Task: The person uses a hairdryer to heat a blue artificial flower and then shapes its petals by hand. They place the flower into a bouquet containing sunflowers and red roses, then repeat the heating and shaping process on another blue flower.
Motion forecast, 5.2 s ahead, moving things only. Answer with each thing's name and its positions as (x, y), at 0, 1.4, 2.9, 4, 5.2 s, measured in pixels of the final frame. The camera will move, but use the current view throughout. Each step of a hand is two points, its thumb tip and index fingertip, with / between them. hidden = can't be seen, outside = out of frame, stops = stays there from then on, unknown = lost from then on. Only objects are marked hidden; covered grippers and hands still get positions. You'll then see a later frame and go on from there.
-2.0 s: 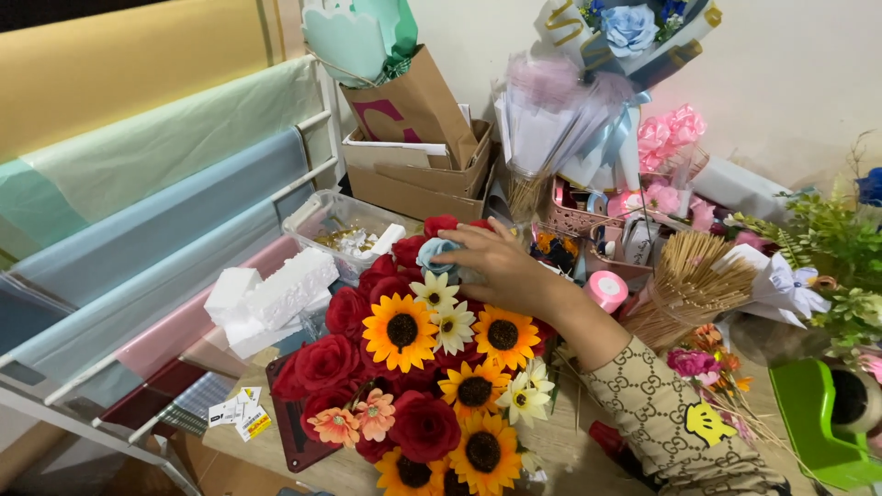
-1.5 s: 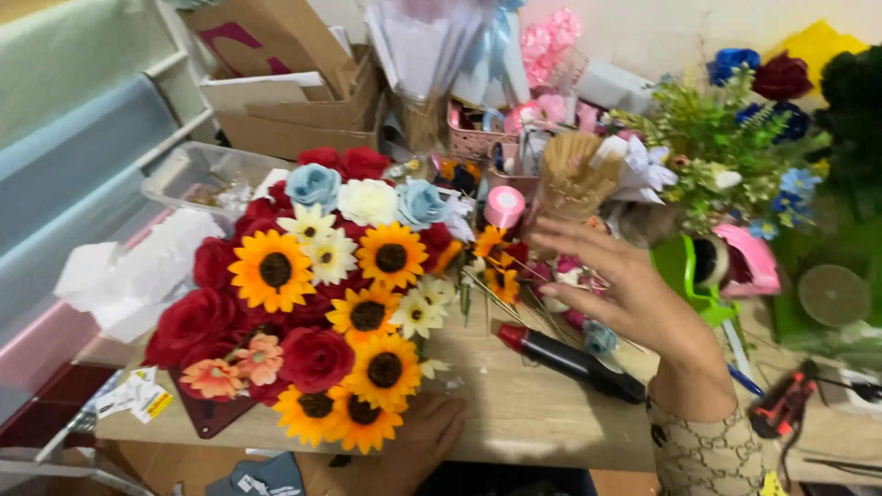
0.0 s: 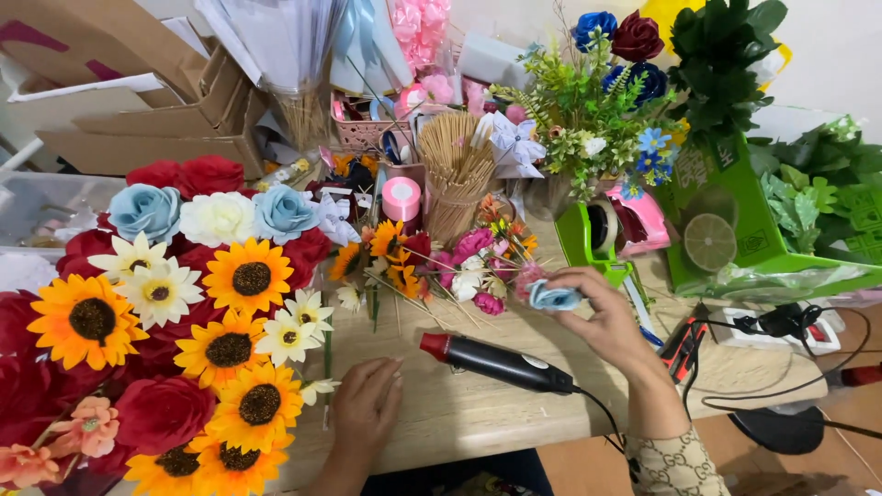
light blue artificial rose: (554, 295) (447, 415) (399, 329) (418, 388) (404, 287)
black heat gun with red nozzle: (499, 364) (499, 364) (499, 364) (499, 364) (529, 334)
left hand: (399, 377)/(401, 358) (444, 417)/(446, 390) (425, 363)/(421, 357) (446, 421)/(448, 416) (407, 290)/(404, 278)
right hand: (553, 315)/(547, 288) (437, 433)/(427, 396) (435, 399)/(428, 393) (447, 430)/(441, 427) (551, 408)/(523, 356)

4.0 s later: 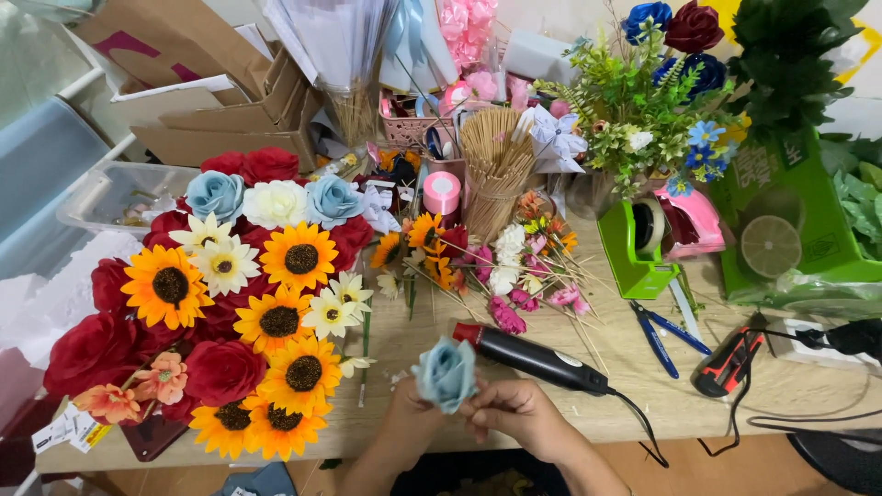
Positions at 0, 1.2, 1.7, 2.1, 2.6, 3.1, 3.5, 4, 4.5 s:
light blue artificial rose: (446, 373) (438, 276) (431, 285) (433, 269) (443, 275) (448, 295) (453, 297) (466, 301) (473, 301)
black heat gun with red nozzle: (532, 358) (562, 343) (518, 378) (510, 380) (501, 381) (527, 381) (528, 392) (543, 383) (544, 402)
left hand: (471, 405)/(473, 402) (441, 280)/(439, 268) (431, 281)/(431, 269) (431, 283)/(433, 265) (431, 286)/(439, 279) (429, 289)/(440, 281) (437, 290)/(444, 281) (448, 295)/(453, 291) (456, 299)/(460, 293)
right hand: (473, 417)/(467, 413) (578, 403)/(553, 351) (536, 460)/(537, 363) unknown

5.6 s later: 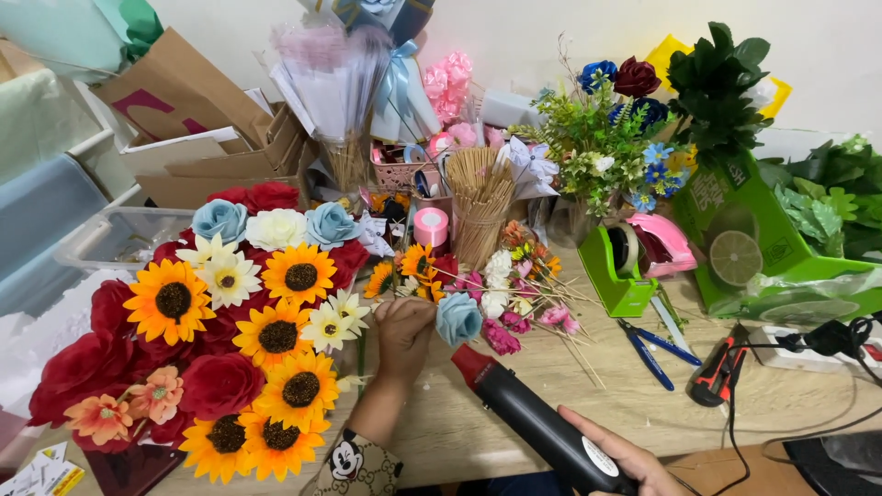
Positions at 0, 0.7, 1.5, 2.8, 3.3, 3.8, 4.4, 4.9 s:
light blue artificial rose: (458, 318) (445, 310) (434, 289) (443, 284) (454, 288) (457, 293) (444, 284) (455, 290)
black heat gun with red nozzle: (537, 424) (535, 411) (533, 384) (532, 389) (523, 378) (528, 380) (537, 384) (528, 381)
left hand: (442, 316)/(446, 315) (435, 316)/(438, 323) (437, 316)/(437, 299) (445, 315)/(439, 293) (447, 314)/(449, 298) (442, 315)/(446, 301) (444, 315)/(444, 295) (451, 320)/(454, 302)
right hand: (626, 482)/(563, 411) (602, 469)/(555, 399) (563, 445)/(554, 371) (563, 445)/(553, 373) (552, 423)/(542, 361) (562, 420)/(546, 362) (567, 431)/(555, 367) (559, 427)/(546, 364)

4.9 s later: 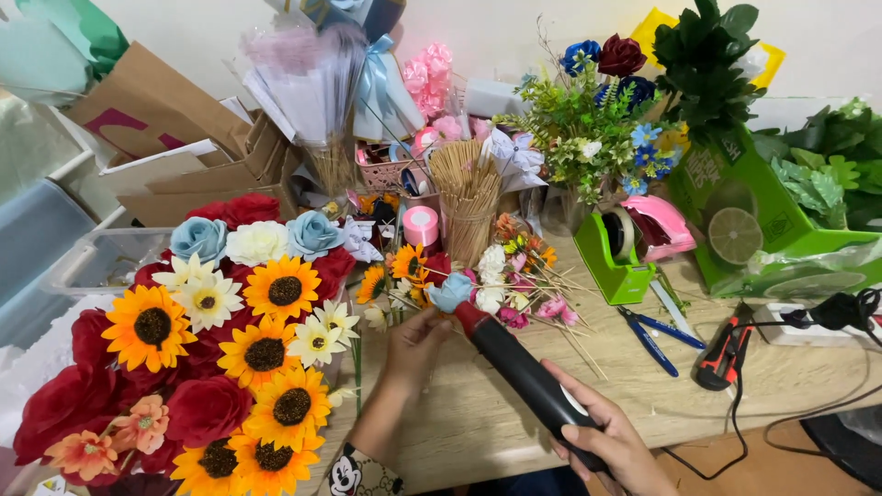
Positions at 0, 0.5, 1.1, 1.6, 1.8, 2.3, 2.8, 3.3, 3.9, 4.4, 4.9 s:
light blue artificial rose: (451, 292) (447, 294) (440, 295) (436, 322) (437, 342) (437, 350) (427, 333) (444, 344) (452, 355) (461, 362) (458, 360)
black heat gun with red nozzle: (529, 382) (534, 374) (549, 369) (550, 381) (531, 405) (548, 394) (545, 405) (536, 408) (557, 408) (564, 392) (575, 408)
left hand: (448, 322)/(451, 304) (448, 322)/(450, 302) (441, 323)/(456, 321) (427, 332)/(432, 308) (432, 349)/(437, 328) (432, 356)/(436, 334) (426, 351)/(429, 329) (430, 356)/(441, 341) stops
right hand: (563, 428)/(548, 363) (565, 420)/(552, 357) (583, 421)/(567, 352) (595, 446)/(570, 370) (583, 472)/(557, 394) (587, 467)/(573, 386) (591, 461)/(571, 393) (583, 466)/(558, 390) (612, 469)/(578, 389) (614, 462)/(585, 379) (622, 472)/(589, 391)

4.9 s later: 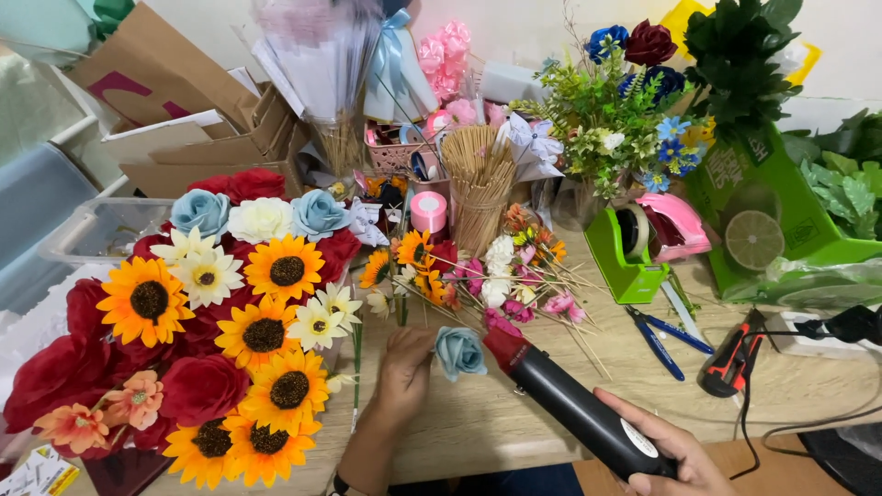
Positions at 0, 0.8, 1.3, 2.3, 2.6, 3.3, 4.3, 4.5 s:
light blue artificial rose: (459, 353) (466, 357) (467, 355) (458, 337) (445, 338) (431, 336) (443, 322) (463, 339)
black heat gun with red nozzle: (577, 409) (576, 416) (573, 415) (548, 414) (551, 415) (535, 397) (562, 388) (553, 383)
right hand: (624, 477)/(593, 392) (627, 485)/(596, 403) (625, 480)/(595, 400) (621, 476)/(573, 400) (648, 467)/(577, 400) (574, 459)/(560, 385) (599, 462)/(583, 381) (597, 456)/(582, 380)

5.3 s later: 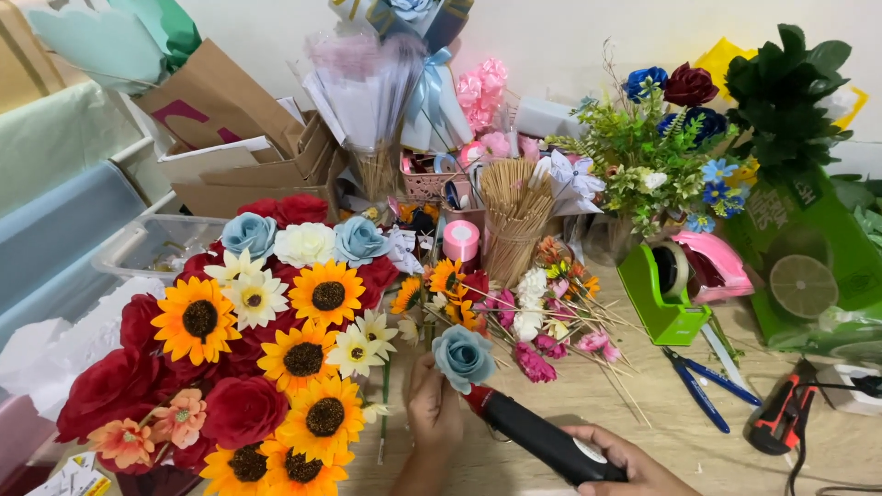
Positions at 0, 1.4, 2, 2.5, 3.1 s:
light blue artificial rose: (463, 357) (467, 290) (463, 293) (462, 291) (466, 297)
black heat gun with red nozzle: (544, 438) (529, 378) stops
left hand: (458, 372)/(463, 357) (459, 298)/(464, 278) (455, 297)/(461, 288) (452, 297)/(456, 279) (453, 304)/(462, 290)
right hand: (579, 490)/(556, 433) (454, 320)/(439, 250) (463, 298)/(449, 268) (489, 269)/(475, 254) (489, 274)/(471, 252)

